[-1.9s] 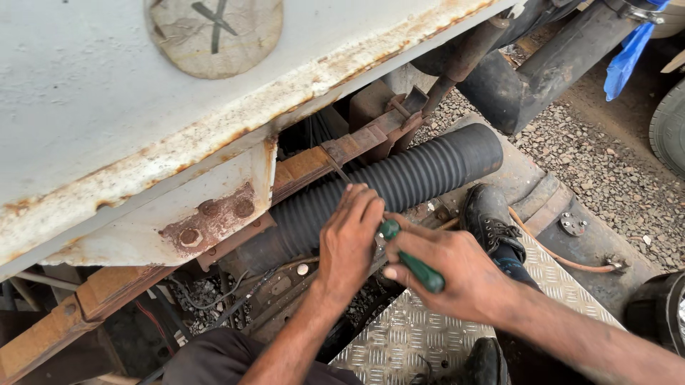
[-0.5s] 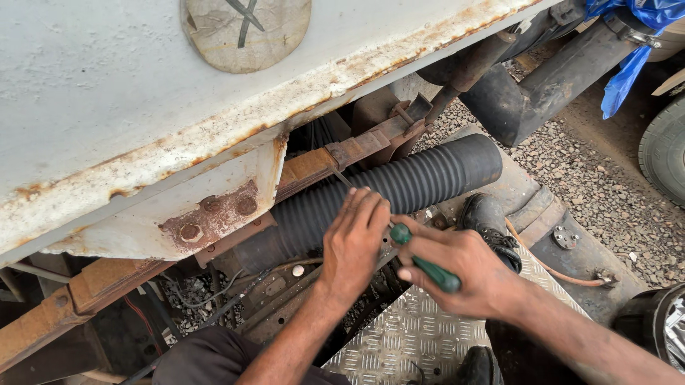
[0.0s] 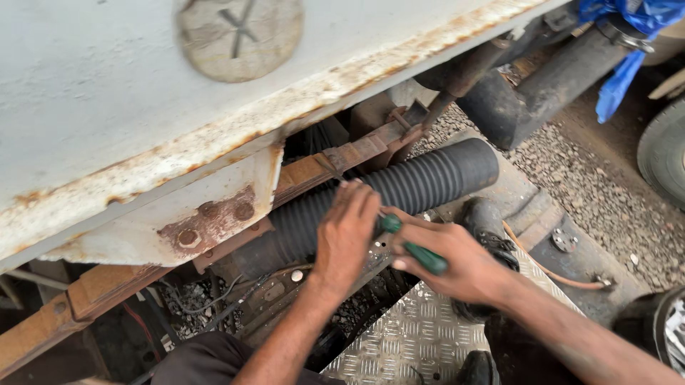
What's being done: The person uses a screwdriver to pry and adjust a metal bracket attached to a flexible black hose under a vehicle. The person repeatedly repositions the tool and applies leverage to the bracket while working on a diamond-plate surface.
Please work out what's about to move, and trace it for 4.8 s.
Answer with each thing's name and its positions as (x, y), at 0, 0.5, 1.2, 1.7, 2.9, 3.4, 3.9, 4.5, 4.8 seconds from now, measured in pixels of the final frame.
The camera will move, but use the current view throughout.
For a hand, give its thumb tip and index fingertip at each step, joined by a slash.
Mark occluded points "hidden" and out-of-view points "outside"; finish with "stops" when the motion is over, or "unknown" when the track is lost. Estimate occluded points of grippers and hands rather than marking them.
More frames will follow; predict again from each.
green-handled screwdriver: (391, 224) (389, 226) (400, 242) (397, 243) (387, 230) (382, 219) (387, 236) (386, 238) (398, 228)
left hand: (372, 206)/(373, 191) (374, 208)/(375, 194) (376, 228)/(384, 215) (381, 227)/(383, 210) (375, 212)/(375, 201) (365, 209)/(368, 191) (372, 218)/(373, 203) (367, 224)/(374, 201) (335, 221)/(353, 199)
right hand: (395, 270)/(401, 251) (392, 274)/(401, 257) (392, 282)/(405, 269) (395, 292)/(408, 277) (387, 276)/(395, 259) (380, 261)/(391, 249) (382, 276)/(397, 265) (384, 282)/(396, 268) (391, 269)/(400, 260)

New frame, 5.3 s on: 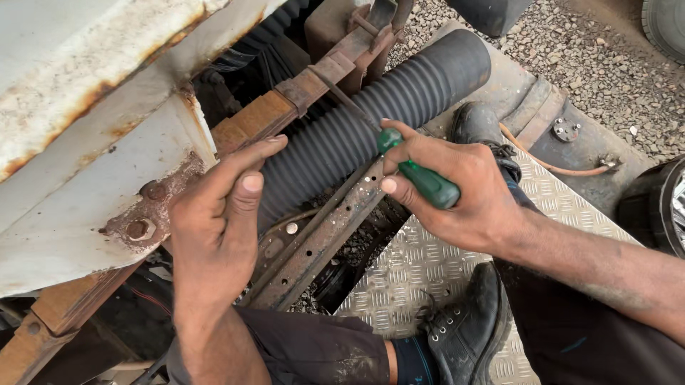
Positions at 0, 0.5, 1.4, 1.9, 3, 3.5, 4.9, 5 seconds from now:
green-handled screwdriver: (389, 140) (372, 162) (351, 177) (362, 137) (328, 129) (332, 207) (354, 182) (353, 189)
left hand: (261, 168)/(275, 140) (343, 171)/(333, 116) (332, 177)/(331, 141) (327, 167)/(305, 130) (319, 174)/(273, 150) (312, 173)/(312, 165) (329, 157)/(322, 158) (328, 165)/(321, 162)
right hand: (384, 180)/(388, 170) (373, 211)/(379, 195) (360, 241)/(360, 203) (376, 165)/(363, 111) (353, 128)/(348, 118) (346, 271)/(338, 224) (354, 205)/(338, 173) (350, 214)/(338, 183)

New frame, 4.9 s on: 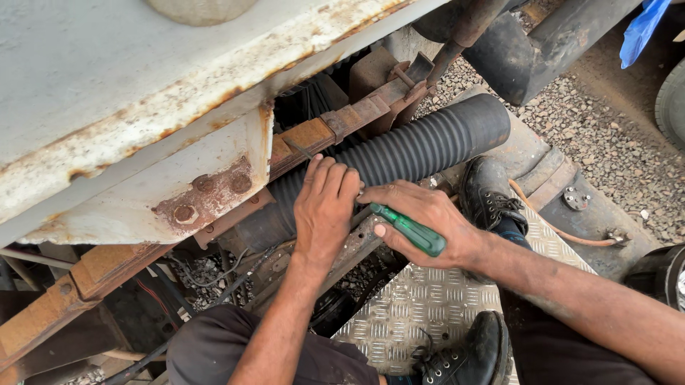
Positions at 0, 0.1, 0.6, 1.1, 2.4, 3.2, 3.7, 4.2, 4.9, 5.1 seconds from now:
green-handled screwdriver: (378, 209) (376, 214) (367, 222) (360, 205) (374, 206) (370, 201) (373, 202) (387, 213) (393, 218) (393, 212)
left hand: (358, 184)/(352, 184) (356, 190)/(351, 187) (350, 191)/(347, 185) (350, 179)/(346, 181) (356, 184)/(359, 179) (357, 172)/(359, 172) (357, 179)/(361, 162) (366, 191)/(370, 171) (363, 191)/(374, 184) (367, 202)/(377, 188)
right hand: (377, 227)/(367, 197) (373, 234)/(365, 206) (370, 234)/(360, 212) (367, 227)/(357, 196) (379, 224)/(374, 200) (373, 225)/(372, 188) (375, 218)/(370, 185) (392, 224)/(382, 194) (402, 227)/(391, 205) (398, 220)/(393, 206)

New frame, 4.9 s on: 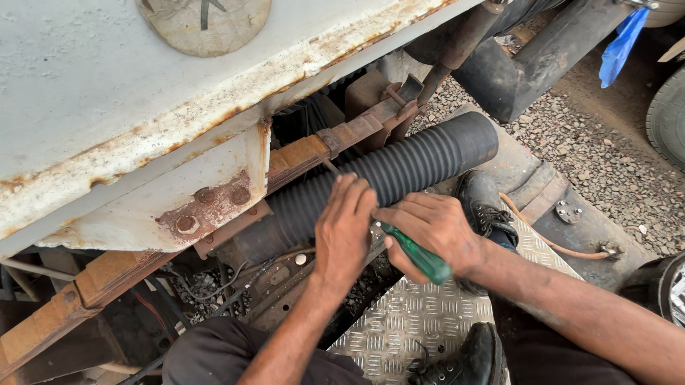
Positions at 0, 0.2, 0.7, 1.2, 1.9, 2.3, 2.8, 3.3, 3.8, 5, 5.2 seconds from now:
green-handled screwdriver: (385, 228) (386, 223) (379, 230) (375, 220) (371, 205) (384, 200) (389, 207) (391, 219) (378, 237) (369, 240) (371, 241)
left hand: (357, 203)/(368, 196) (362, 213)/(370, 200) (357, 204)/(365, 191) (351, 199)/(358, 188) (348, 184)/(352, 178) (353, 189)/(360, 174) (364, 191)/(367, 184) (359, 204)/(365, 195) (355, 208)/(363, 193) (354, 215)/(352, 203) (355, 215)/(354, 203)
right hand: (393, 235)/(382, 215) (389, 229)/(385, 216) (385, 236)/(376, 215) (378, 230)/(373, 207) (373, 215)/(369, 198) (384, 207)/(380, 193) (391, 216)/(386, 201) (392, 226)/(385, 213) (379, 250)/(379, 231) (376, 252)/(363, 227) (378, 252)/(363, 230)

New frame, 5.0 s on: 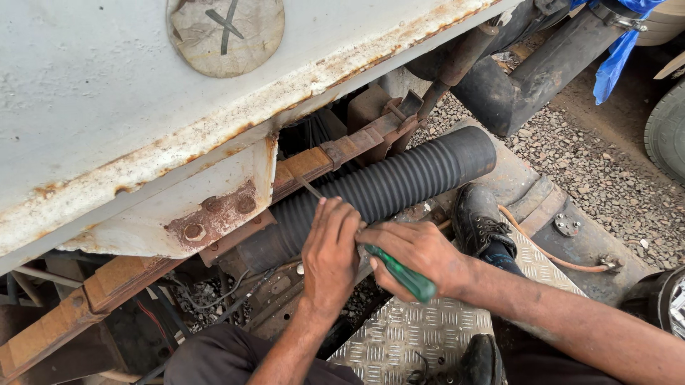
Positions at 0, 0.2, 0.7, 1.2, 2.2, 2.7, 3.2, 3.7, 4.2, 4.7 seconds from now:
green-handled screwdriver: (370, 249) (372, 250) (354, 229) (357, 225) (374, 251) (361, 237) (370, 231) (380, 248) (383, 244) (379, 226)
left hand: (356, 225)/(353, 213) (357, 225)/(356, 213) (337, 204)/(343, 196) (344, 206)/(347, 191) (354, 225)/(354, 207) (351, 213)/(353, 196) (355, 210)/(356, 196) (363, 215)/(361, 202) (365, 210)/(363, 201) (361, 203)/(361, 192)
right hand: (376, 260)/(364, 236) (378, 261)/(364, 239) (363, 243)/(351, 218) (364, 237)/(357, 220) (377, 257)/(367, 242) (366, 247)/(361, 229) (370, 243)/(366, 222) (374, 256)/(368, 236) (376, 250)/(370, 234) (375, 239)/(369, 217)

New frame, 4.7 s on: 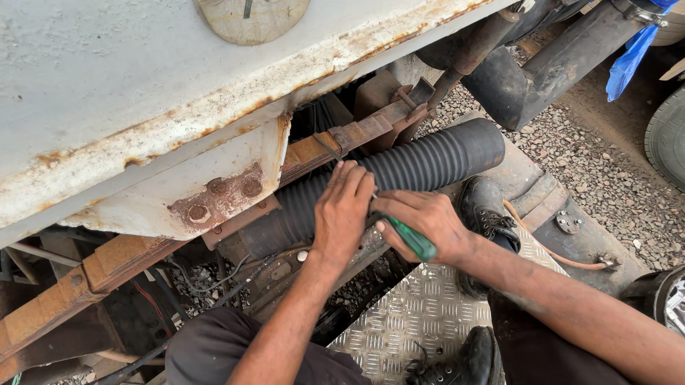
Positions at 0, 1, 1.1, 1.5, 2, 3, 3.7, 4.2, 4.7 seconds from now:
green-handled screwdriver: (387, 215) (399, 215) (400, 218) (395, 221) (395, 229) (378, 238) (381, 245) stops
left hand: (369, 191)/(369, 179) (377, 195)/(378, 186) (378, 199)/(380, 187) (376, 200)/(383, 188) (374, 214)/(383, 199) (359, 208)/(358, 193) (358, 212)/(363, 193) (364, 212)/(368, 198) (365, 211)/(366, 193)
right hand: (384, 228)/(378, 205) (397, 224)/(392, 210) (400, 225)/(393, 213) (399, 228)/(392, 218) (396, 235)/(393, 227) (384, 253)/(370, 227) (390, 257)/(373, 235) stops

